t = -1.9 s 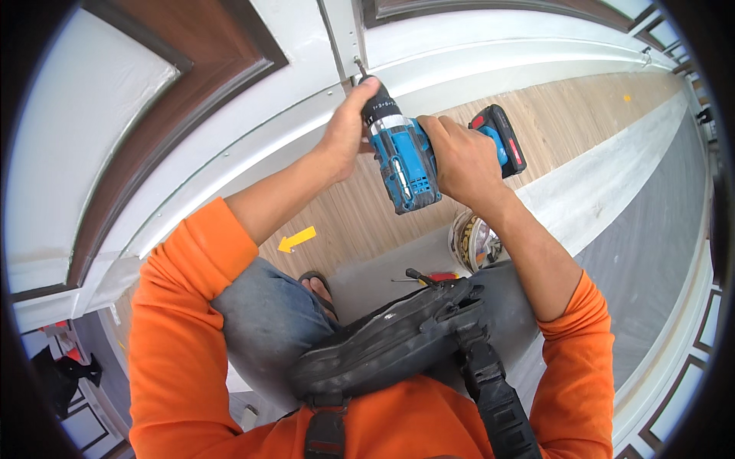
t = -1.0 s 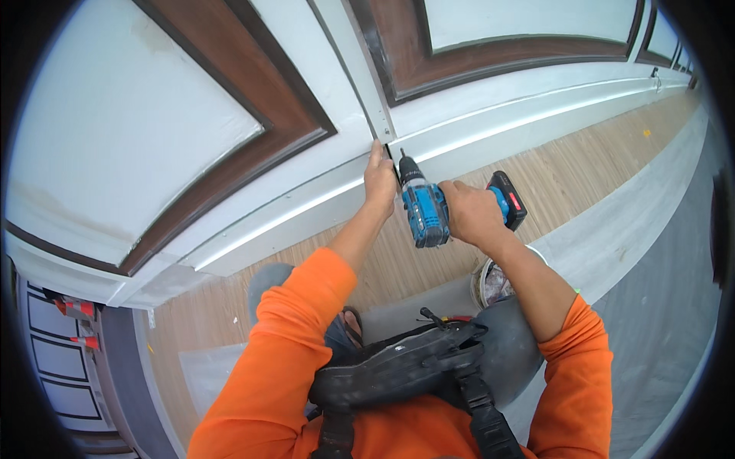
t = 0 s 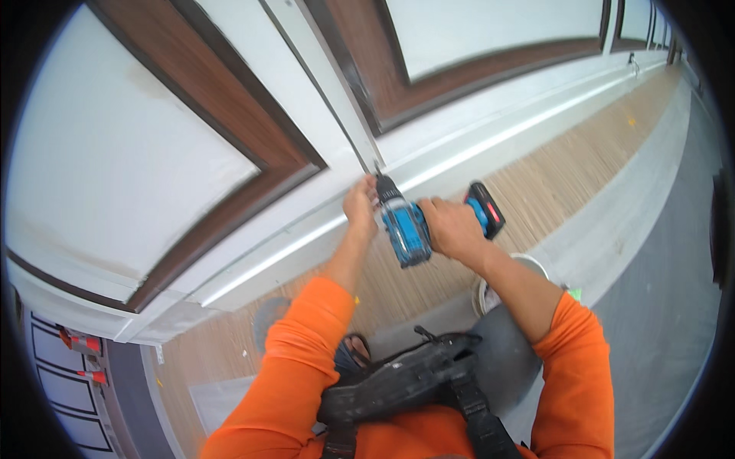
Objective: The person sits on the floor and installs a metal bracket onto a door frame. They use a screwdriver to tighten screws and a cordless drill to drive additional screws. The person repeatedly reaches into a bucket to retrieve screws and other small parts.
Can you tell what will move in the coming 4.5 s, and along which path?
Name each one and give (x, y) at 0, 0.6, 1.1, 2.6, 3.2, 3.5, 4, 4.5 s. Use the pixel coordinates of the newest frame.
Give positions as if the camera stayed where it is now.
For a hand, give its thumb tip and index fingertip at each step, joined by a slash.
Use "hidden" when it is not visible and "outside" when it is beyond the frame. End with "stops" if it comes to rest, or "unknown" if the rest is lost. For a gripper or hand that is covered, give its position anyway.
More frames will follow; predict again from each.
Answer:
left hand: (362, 180)/(370, 177) (368, 181)/(366, 172) (378, 187)/(371, 174) (375, 187)/(370, 172) stops

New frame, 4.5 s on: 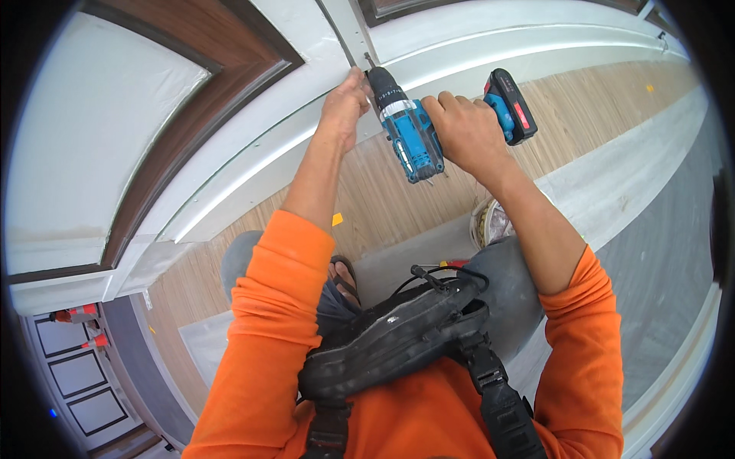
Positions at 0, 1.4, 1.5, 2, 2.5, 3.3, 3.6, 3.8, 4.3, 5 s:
blue and black cordless drill: (413, 140) (419, 133) (421, 134) (432, 139) (433, 135) stops
left hand: (365, 96)/(358, 71) (368, 85)/(374, 81) (373, 82)/(383, 82) (364, 57)/(367, 77) (373, 74)/(396, 79) (376, 67)/(409, 69) (379, 66)/(409, 71) (378, 66)/(408, 68) (377, 63)/(409, 67) (370, 66)/(411, 68)
right hand: (439, 123)/(440, 112) (443, 118)/(435, 101) (444, 120)/(434, 102) (458, 126)/(444, 106) (459, 123)/(444, 101) (458, 122)/(444, 102) (456, 119)/(442, 102) (455, 119)/(441, 101) stops

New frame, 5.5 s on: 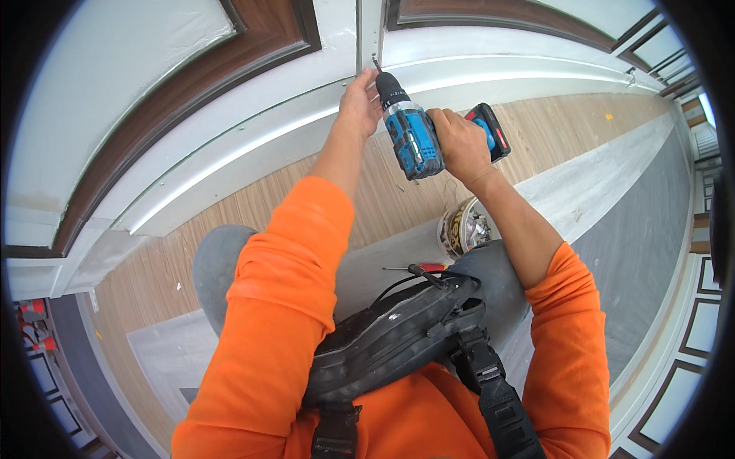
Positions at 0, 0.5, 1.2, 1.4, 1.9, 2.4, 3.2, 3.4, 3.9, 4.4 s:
blue and black cordless drill: (413, 139) (417, 142) (420, 146) (420, 148) (423, 150) (423, 155) stops
right hand: (438, 131)/(433, 118) (442, 133)/(438, 119) (443, 135)/(439, 122) (442, 137)/(440, 123) (445, 139)/(442, 125) (446, 144)/(443, 129) (447, 142)/(443, 126) (449, 142)/(440, 124) (449, 143)/(443, 127) (447, 145)/(446, 131)

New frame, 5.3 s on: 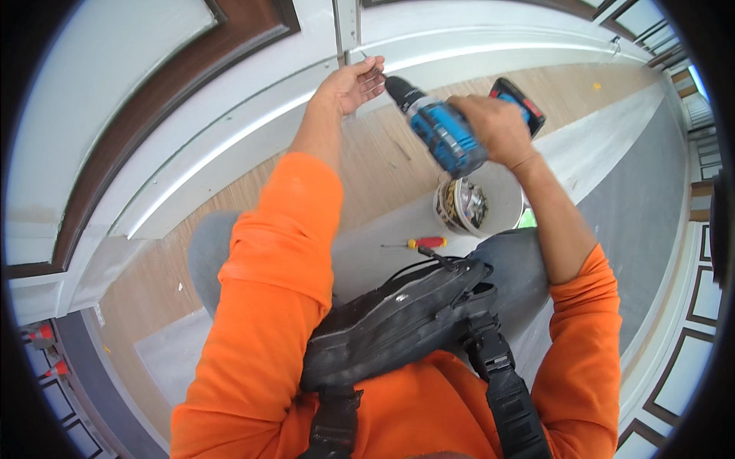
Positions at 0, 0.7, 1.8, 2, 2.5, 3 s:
blue and black cordless drill: (446, 135) (580, 148) (597, 183) (597, 185) (604, 199) (591, 201)
left hand: (373, 58)/(381, 62) (462, 132)/(454, 134) (478, 164)/(473, 158) (482, 187)/(484, 184) (459, 210)/(469, 212) (441, 207)/(443, 205)
right hand: (465, 121)/(454, 103) (548, 148)/(557, 138) (561, 154)/(574, 142) (556, 162)/(565, 151) (581, 163)/(580, 162) (587, 164)/(588, 158)

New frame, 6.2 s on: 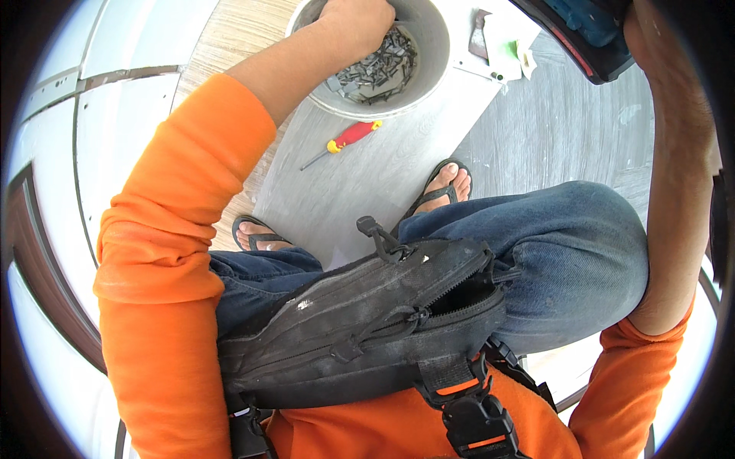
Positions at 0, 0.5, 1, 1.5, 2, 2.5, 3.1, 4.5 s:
left hand: (366, 27)/(359, 25) (383, 109)/(366, 102) (256, 7)/(264, 18) (284, 43)/(274, 60) (287, 32)/(275, 48) (282, 34)/(279, 46) outside (401, 105)/(411, 67)

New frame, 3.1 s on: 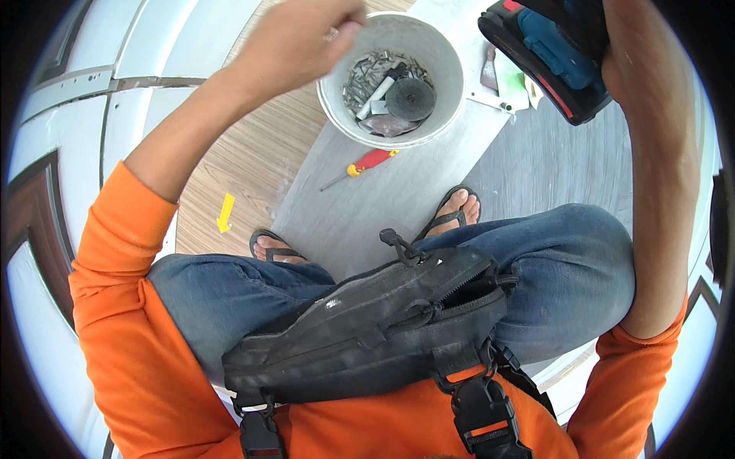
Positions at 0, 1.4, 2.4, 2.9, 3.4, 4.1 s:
blue and black cordless drill: (557, 48) hidden hidden hidden outside (127, 115)
dark gray round roll: (410, 99) (417, 98) (400, 115) stops
left hand: (361, 34)/(355, 28) (418, 134)/(427, 97) (147, 80)/(158, 95) (112, 68)/(138, 80) (109, 63)/(139, 66) (110, 62)/(147, 32)

